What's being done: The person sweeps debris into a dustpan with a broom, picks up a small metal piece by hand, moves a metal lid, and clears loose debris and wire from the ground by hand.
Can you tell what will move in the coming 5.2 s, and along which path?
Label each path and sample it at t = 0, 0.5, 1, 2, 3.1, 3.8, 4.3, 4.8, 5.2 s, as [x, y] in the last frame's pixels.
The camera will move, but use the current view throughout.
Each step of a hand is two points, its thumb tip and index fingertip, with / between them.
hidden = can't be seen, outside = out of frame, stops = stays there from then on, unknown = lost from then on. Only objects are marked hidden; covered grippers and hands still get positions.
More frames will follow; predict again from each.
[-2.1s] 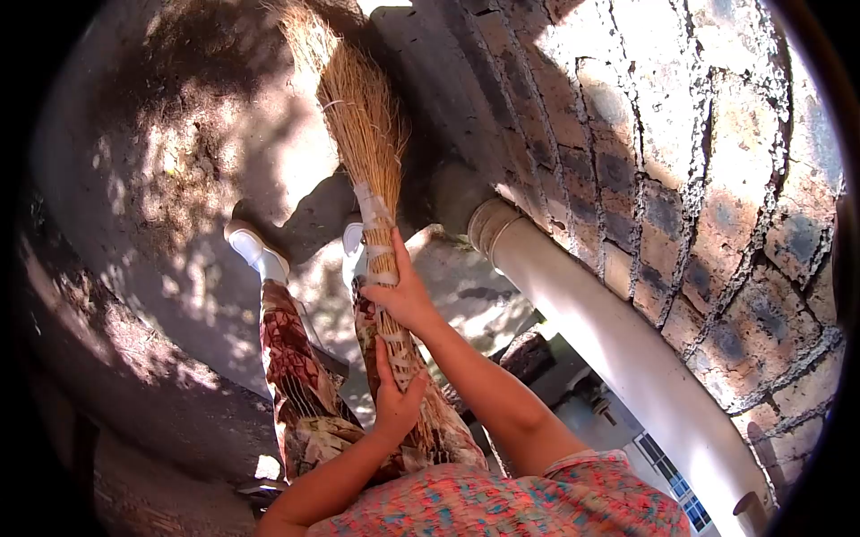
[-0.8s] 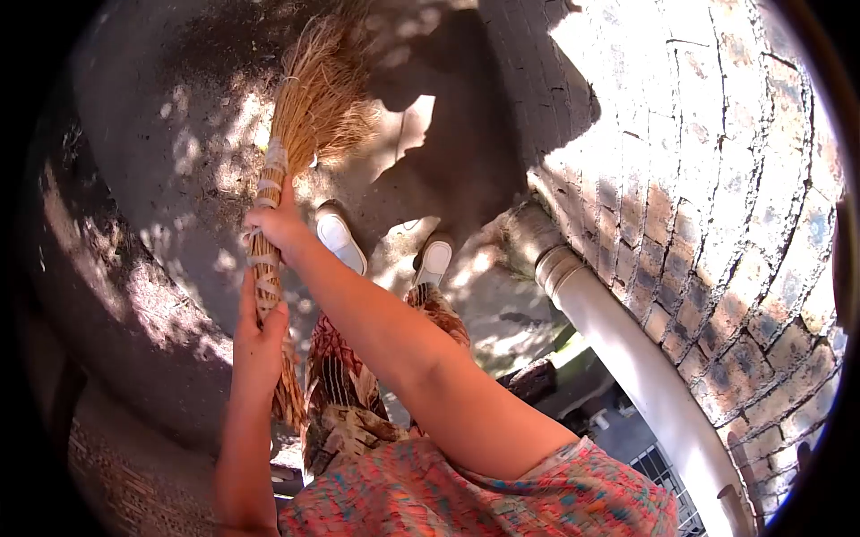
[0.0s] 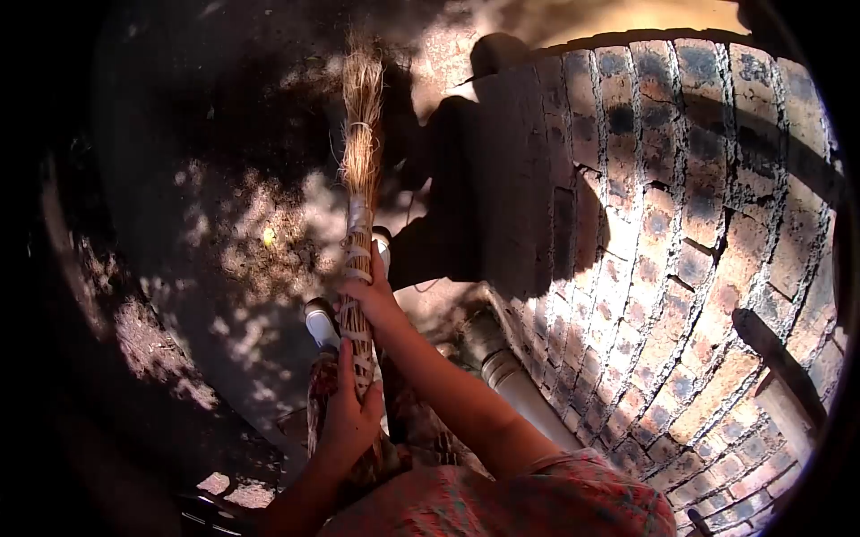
straw hand broom: [359, 215] [382, 105] [402, 18] outside [409, 13] [321, 46] [295, 36] hidden outside
left hand: [377, 379]/[346, 331] [415, 281]/[378, 230] [394, 82]/[371, 70] [451, 9]/[405, 4] [424, 96]/[383, 72] [321, 90]/[299, 100] [301, 79]/[279, 93] outside unknown
right hand: [341, 287]/[375, 242] [363, 179]/[400, 142] [382, 45]/[412, 43] outside [395, 51]/[436, 48] [303, 86]/[342, 68] [278, 74]/[319, 59] outside outside

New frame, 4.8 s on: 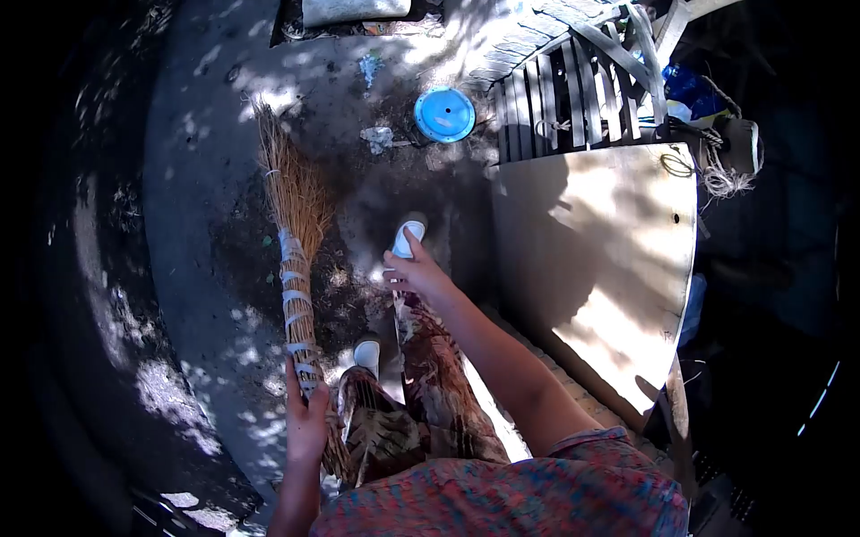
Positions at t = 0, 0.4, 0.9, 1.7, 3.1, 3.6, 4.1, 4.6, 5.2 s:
straw hand broom: [293, 262] [300, 186] [318, 144] [317, 142] [304, 181] [385, 166] [391, 165] [399, 187] [414, 193]
round blue metal lid: [445, 114] [445, 114] [444, 121] [434, 116] [716, 93] hidden [766, 284] [663, 287] [618, 262]
left hand: [321, 389]/[291, 361] [303, 255]/[275, 254] [335, 138]/[303, 159] [315, 153]/[312, 165] [313, 167]/[312, 184] [373, 127]/[366, 144] [375, 139]/[373, 156] [382, 192]/[360, 202] [408, 175]/[396, 183]
right hand: [385, 255]/[407, 232] [467, 132]/[485, 140] [456, 96]/[461, 105] [439, 108]/[447, 103] [764, 168]/[712, 136] unknown

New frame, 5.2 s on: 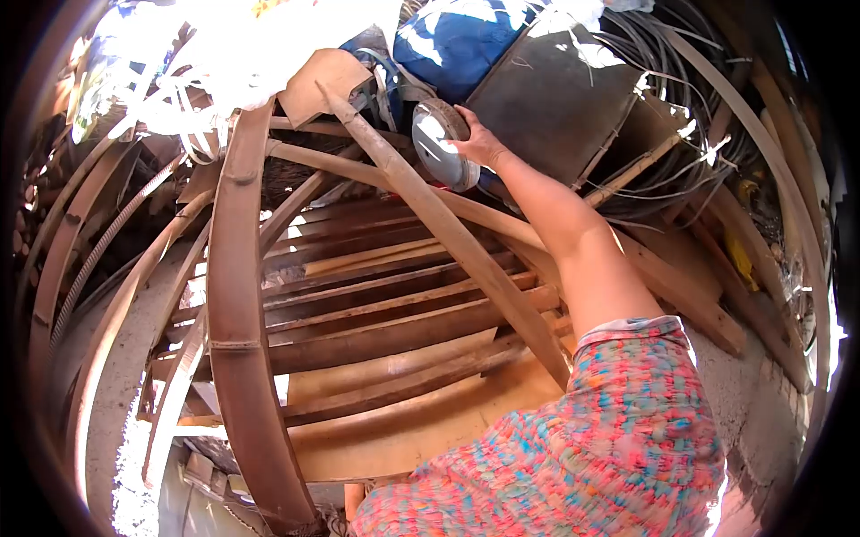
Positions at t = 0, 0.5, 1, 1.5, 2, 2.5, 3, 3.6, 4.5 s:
straw hand broom: [365, 464] [372, 488] [359, 460] [358, 441] [374, 411] [379, 410] [381, 412] [380, 406] [397, 403]
round blue metal lid: [445, 144] [414, 157] hidden hidden hidden hidden hidden hidden hidden
dark bent wire: hidden hidden hidden [292, 309] [292, 309] [296, 283] [294, 294] [306, 313] [280, 306]
left hand: [358, 468]/[362, 467] [359, 464]/[367, 464] [400, 492]/[395, 483] [403, 474]/[396, 466] [405, 467]/[410, 461] [404, 458]/[411, 454] [405, 457]/[412, 455] [413, 464]/[421, 465] [432, 465]/[445, 460]
right hand: [441, 145]/[455, 105] [466, 120]/[463, 94] outside [337, 394]/[337, 388] [291, 276]/[298, 273] [298, 250]/[301, 244] [298, 254]/[301, 249] [305, 266]/[308, 265] [274, 262]/[267, 260]

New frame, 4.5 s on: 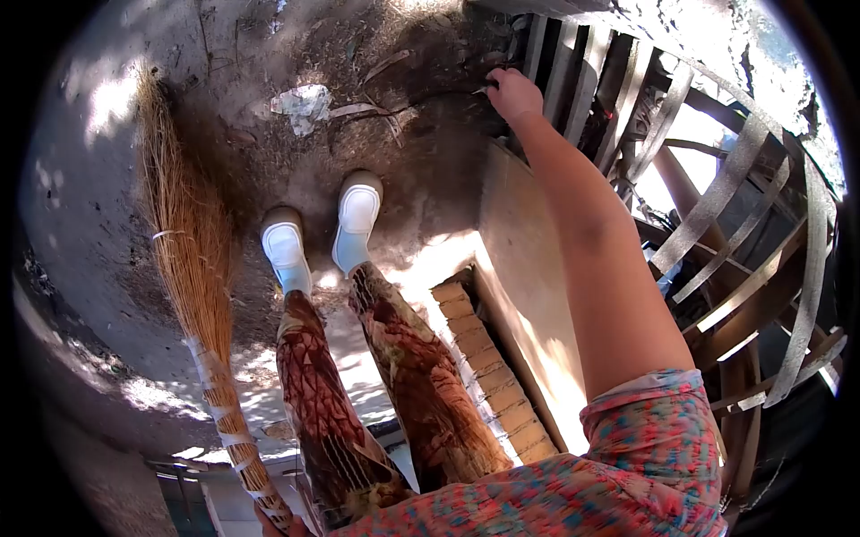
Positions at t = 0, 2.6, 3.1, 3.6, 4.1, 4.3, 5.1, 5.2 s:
straw hand broom: [211, 356] hidden hidden hidden [205, 392] [225, 380] [195, 369] [191, 382]
thin tan strip: [363, 109] [363, 109] [363, 109] [363, 109] [363, 109] [363, 109] [420, 94] [429, 101]

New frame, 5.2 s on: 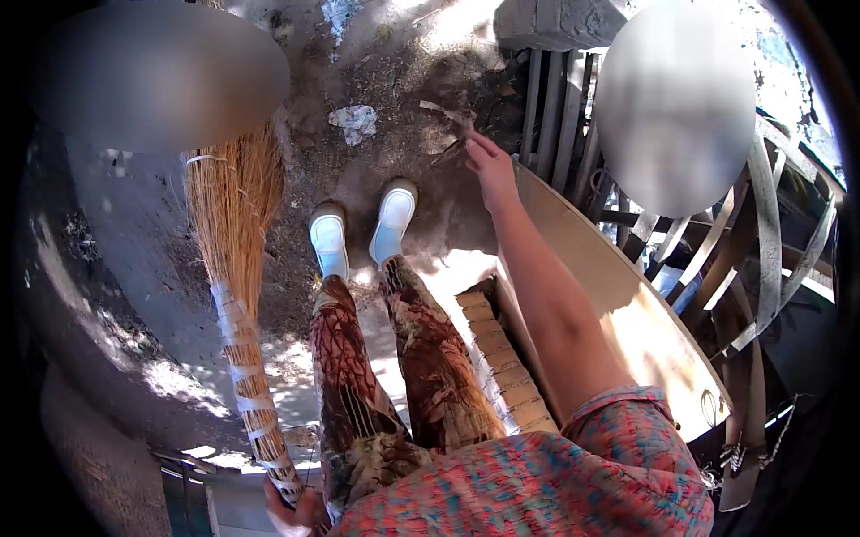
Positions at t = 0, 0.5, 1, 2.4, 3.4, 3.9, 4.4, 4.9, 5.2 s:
straw hand broom: [235, 311] [216, 357] outside outside [449, 271] [486, 279] [486, 272] [490, 228] [444, 248]
thin tan strip: [450, 114] [551, 178] hidden hidden hidden hidden hidden hidden hidden
left hand: [304, 493]/[278, 466] [315, 527]/[295, 507] outside outside [439, 408]/[417, 382] [469, 419]/[442, 388] [472, 412]/[451, 383] [471, 390]/[454, 360] [473, 403]/[446, 371]
right hand: [468, 146]/[468, 135] [577, 201]/[566, 178] unknown

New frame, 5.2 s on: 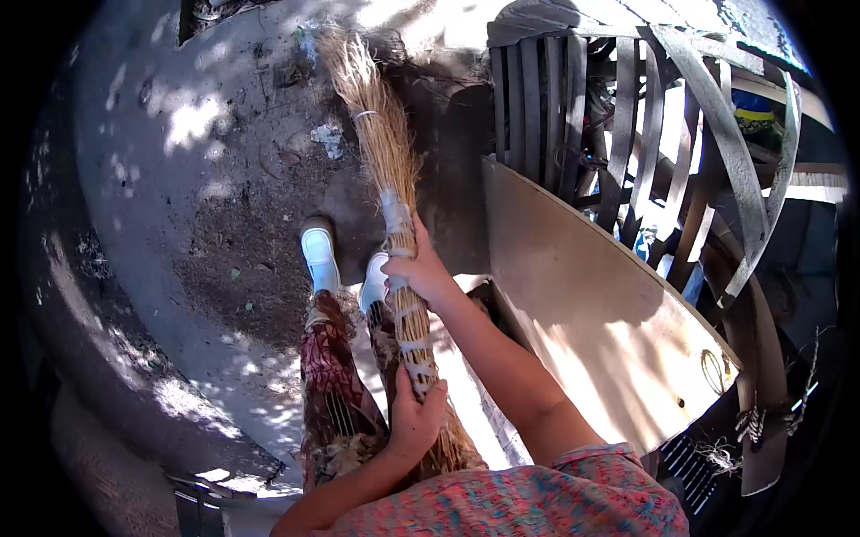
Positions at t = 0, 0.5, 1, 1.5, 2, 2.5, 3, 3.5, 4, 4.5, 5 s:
straw hand broom: [398, 222] [414, 192] [310, 209] [246, 103] [265, 120] [267, 124] [267, 125] [261, 132] [263, 130] [258, 137] [261, 131]
dark rubbery scrap: hidden hidden hidden [423, 63] [423, 63] [448, 53] [457, 76] [469, 77] [456, 73] [482, 77] [481, 80]
left hand: [434, 370]/[409, 340] [435, 357]/[411, 325] [355, 406]/[335, 370] [304, 207]/[287, 198] [335, 207]/[317, 202] [339, 206]/[320, 200] [343, 201]/[324, 196] [343, 198]/[329, 201] [342, 201]/[325, 196] [342, 207]/[329, 208] [345, 197]/[328, 199]
right hand: [387, 259]/[420, 211] [394, 233]/[428, 185] [297, 258]/[341, 197] [455, 123]/[458, 100] [446, 108]/[449, 87] [476, 60]/[488, 50] [494, 124]/[495, 118] [493, 124]/[497, 124] [475, 119]/[470, 121] [492, 115]/[498, 113] [481, 118]/[480, 110]

